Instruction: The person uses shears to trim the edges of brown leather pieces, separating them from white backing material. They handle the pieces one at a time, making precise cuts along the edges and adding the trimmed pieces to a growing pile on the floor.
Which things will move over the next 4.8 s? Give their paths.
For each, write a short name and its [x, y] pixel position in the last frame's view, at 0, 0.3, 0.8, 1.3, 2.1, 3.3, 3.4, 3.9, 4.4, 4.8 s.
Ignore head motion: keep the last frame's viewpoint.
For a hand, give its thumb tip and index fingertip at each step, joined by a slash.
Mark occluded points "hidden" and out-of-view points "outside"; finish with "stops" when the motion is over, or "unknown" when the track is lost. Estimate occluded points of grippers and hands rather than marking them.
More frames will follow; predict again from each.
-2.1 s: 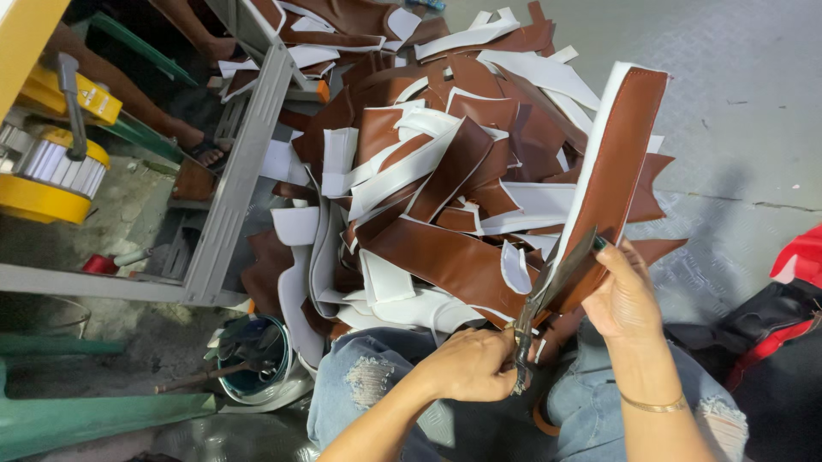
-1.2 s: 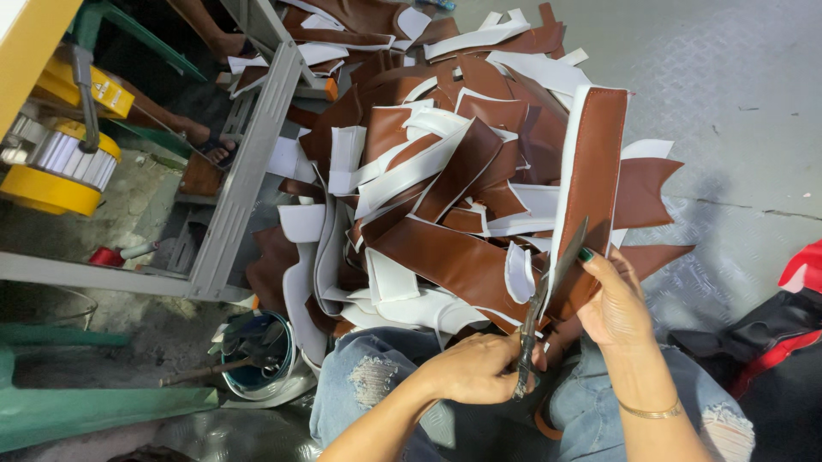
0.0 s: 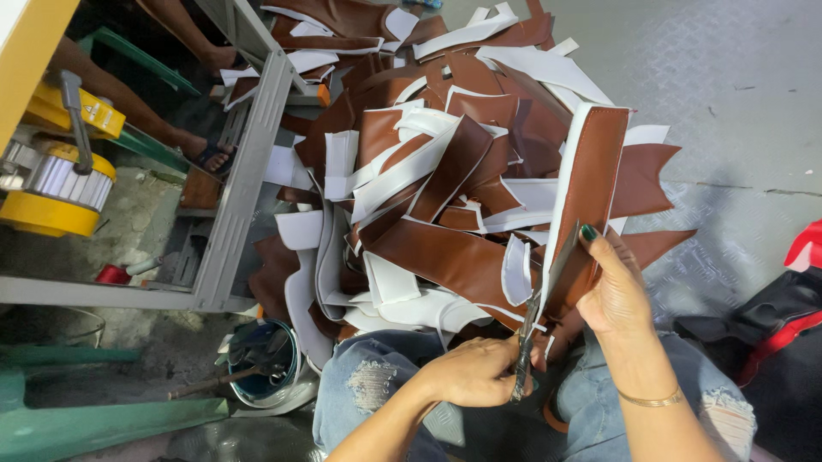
black-handled metal shears: [530, 321] [530, 321] [536, 324] [530, 315] [514, 304] [518, 310] [516, 306] [516, 315] [509, 310] [507, 306]
long brown leather strip with white backing: [586, 216] [583, 216] [584, 219] [556, 233] [539, 248] [546, 275] [543, 278] [551, 284] [542, 286] [550, 285]
left hand: [527, 389]/[534, 365] [526, 389]/[531, 362] [529, 395]/[546, 394] [527, 399]/[547, 397] [518, 384]/[537, 379] [526, 398]/[538, 390] [515, 393]/[534, 390] [511, 398]/[526, 400] [510, 404]/[525, 401] [520, 388]/[525, 397]
right hand: [593, 234]/[581, 217] [594, 233]/[584, 216] [590, 236]/[578, 219] [565, 248]/[554, 229] [548, 268]/[539, 248] [549, 269]/[538, 257] [544, 273]/[532, 260] [557, 276]/[543, 261] [545, 288]/[532, 274] [559, 284]/[543, 266]

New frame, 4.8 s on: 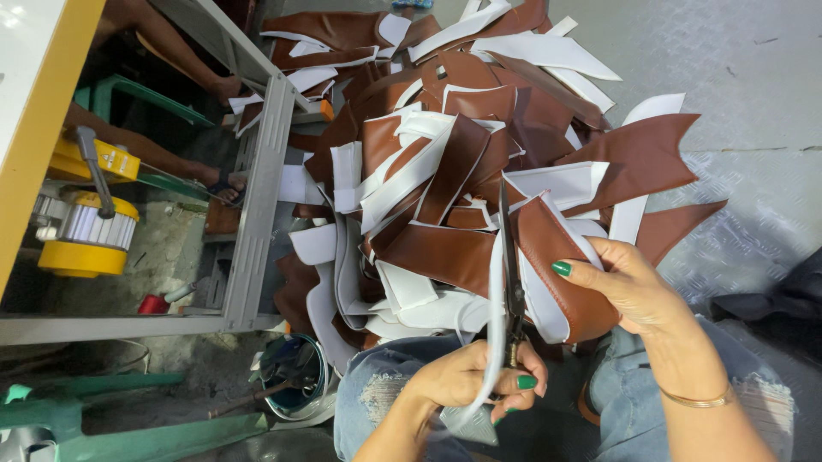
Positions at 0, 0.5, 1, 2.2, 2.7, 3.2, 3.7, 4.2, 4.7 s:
black-handled metal shears: [512, 298] [462, 269] [495, 282] [494, 289] [470, 259] [424, 253] [516, 323] [523, 314] [524, 318]
long brown leather strip with white backing: [559, 272] [551, 279] [543, 259] [539, 271] [563, 324] [517, 250] [563, 231] [573, 239] [569, 242]
left hand: [530, 380]/[538, 388] [494, 333]/[505, 337] [517, 366]/[529, 356] [516, 377]/[525, 386] [515, 299]/[523, 299] [475, 251]/[480, 254] [524, 431]/[557, 408] [525, 424]/[557, 401] [521, 426]/[551, 409]
right hand: [567, 270]/[550, 253] [561, 282]/[545, 271] [552, 249]/[537, 238] [544, 269]/[532, 259] [573, 305]/[574, 280] [529, 234]/[515, 221] [570, 234]/[576, 209] [574, 242]/[572, 225] [563, 247]/[567, 230]

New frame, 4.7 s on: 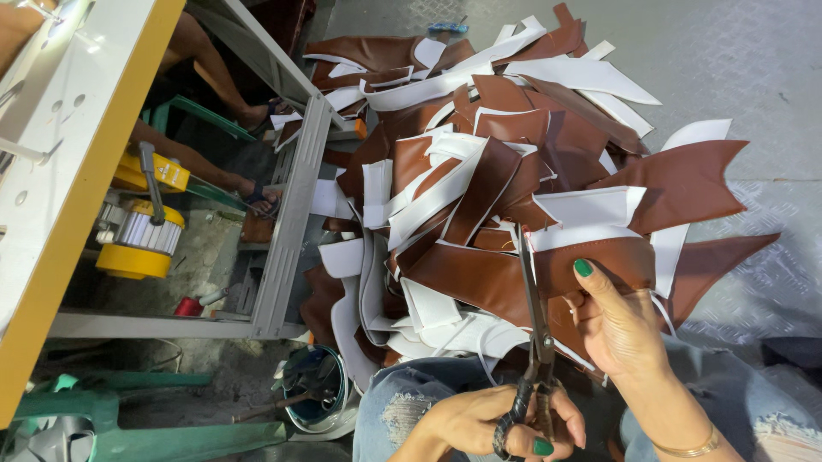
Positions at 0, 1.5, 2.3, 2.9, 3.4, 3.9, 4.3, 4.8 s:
black-handled metal shears: [541, 340] [502, 329] [523, 373] [524, 375] [526, 362] [527, 362] [544, 405] [543, 404]
long brown leather strip with white backing: [591, 266] [549, 82] [521, 230] [523, 227] [521, 228] [523, 228] [534, 241] [534, 248]
left hand: [532, 451]/[566, 437] [541, 415]/[558, 416] [533, 456]/[558, 454] [539, 457]/[557, 457] [535, 437]/[557, 444] [541, 433]/[554, 442] outside outside
right hand: [584, 271]/[589, 253] [521, 150]/[547, 63] [538, 303]/[536, 252] [539, 304]/[537, 253] [544, 319]/[534, 268] [545, 318]/[534, 271] [552, 261]/[545, 271] [548, 270]/[551, 282]

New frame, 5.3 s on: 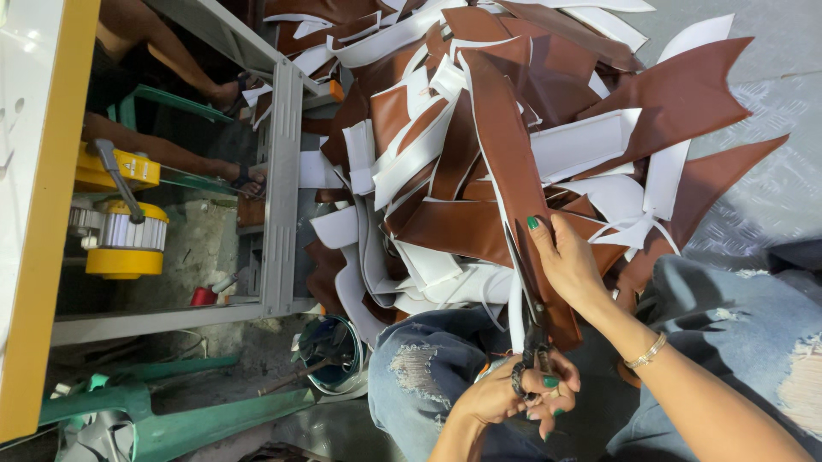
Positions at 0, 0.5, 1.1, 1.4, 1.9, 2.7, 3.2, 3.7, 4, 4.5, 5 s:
black-handled metal shears: [534, 318] [534, 308] [535, 306] [523, 290] [524, 288] [522, 300] [541, 354] [528, 376] [526, 371] [539, 385] [531, 334]
long brown leather strip with white backing: [516, 193] [517, 195] [518, 195] [516, 194] [517, 196] [517, 200] [520, 176] [565, 201] [561, 234] [570, 220] [534, 233]
left hand: [548, 384]/[571, 386] [554, 380]/[571, 385] [552, 369]/[570, 377] [535, 355]/[556, 355] [537, 345]/[553, 356] [537, 369]/[553, 363] [551, 434]/[572, 430] [534, 461]/[548, 459] [533, 447]/[550, 446] outside [543, 417]/[565, 411]
right hand: [533, 223]/[540, 233] [535, 227]/[540, 236] [534, 228]/[541, 238] [533, 235]/[544, 250] [536, 234]/[536, 242] [539, 221]/[544, 233] [539, 191]/[537, 185] [557, 250]/[555, 211] [566, 234]/[570, 220] [580, 198]/[574, 189] [540, 243]/[541, 242]

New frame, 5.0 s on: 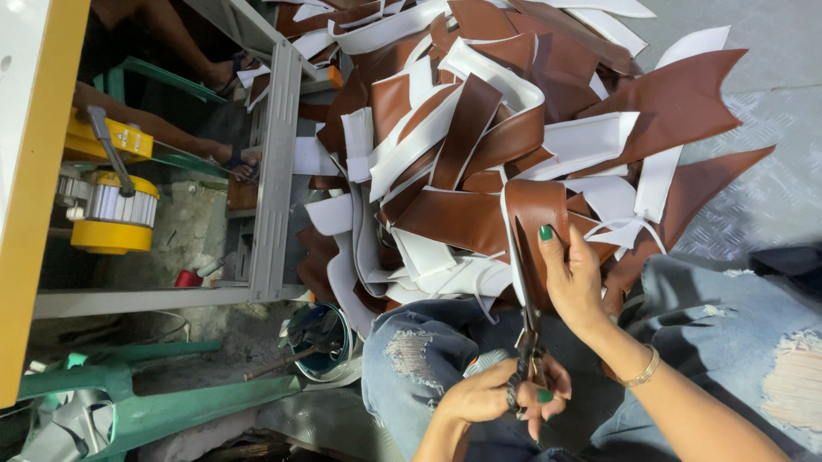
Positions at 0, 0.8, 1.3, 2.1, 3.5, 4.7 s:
black-handled metal shears: [530, 323] [536, 322] [536, 346] [527, 340] [544, 351] [535, 326]
long brown leather strip with white backing: [537, 225] [545, 223] [572, 228] [582, 212] [581, 212] [555, 230]
left hand: [542, 404]/[561, 399] [556, 393]/[565, 398] [533, 418]/[536, 429] [520, 393]/[508, 379] [552, 437]/[557, 437] [533, 418]/[552, 420]
right hand: [543, 234]/[543, 234] [550, 239]/[546, 229] [583, 190]/[564, 188] [600, 186]/[592, 174] [587, 203]/[587, 184] [563, 227]/[561, 197]

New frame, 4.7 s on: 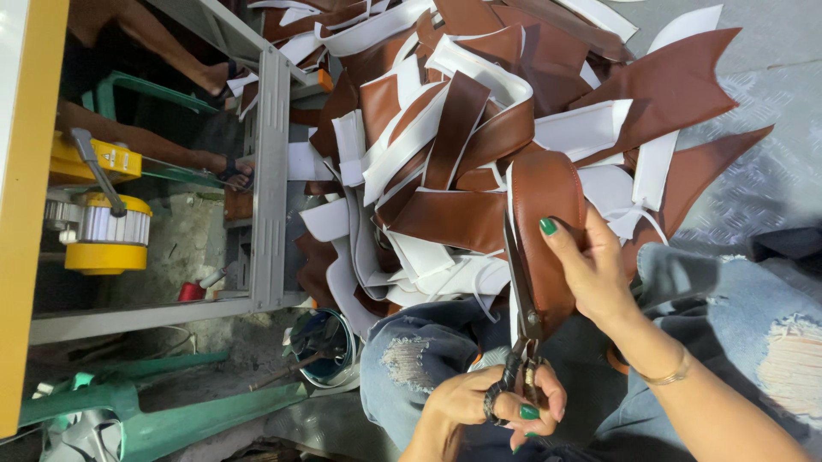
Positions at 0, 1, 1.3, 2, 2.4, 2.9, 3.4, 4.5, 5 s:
black-handled metal shears: [528, 323] [536, 342] [538, 343] [534, 328] [533, 328] [522, 311] [525, 311] [540, 338] [543, 334]
long brown leather strip with white backing: [545, 225] [572, 190] [574, 197] [554, 197] [552, 200] [532, 208] [534, 212] [538, 207] [555, 209]
left hand: [528, 418]/[549, 418] [523, 433]/[553, 425] [537, 437]/[553, 434] [532, 424]/[557, 420] [537, 421]/[551, 424] [524, 403]/[543, 405] [535, 395]/[545, 405] [543, 417]/[558, 407] [547, 426]/[570, 410]
right hand: [552, 222]/[550, 190] [576, 190]/[568, 172] [578, 191]/[572, 170] [559, 210]/[554, 189] [557, 215]/[552, 189] [537, 233]/[534, 210] [540, 233]/[535, 205] [564, 209]/[571, 213] [574, 208]/[581, 215]

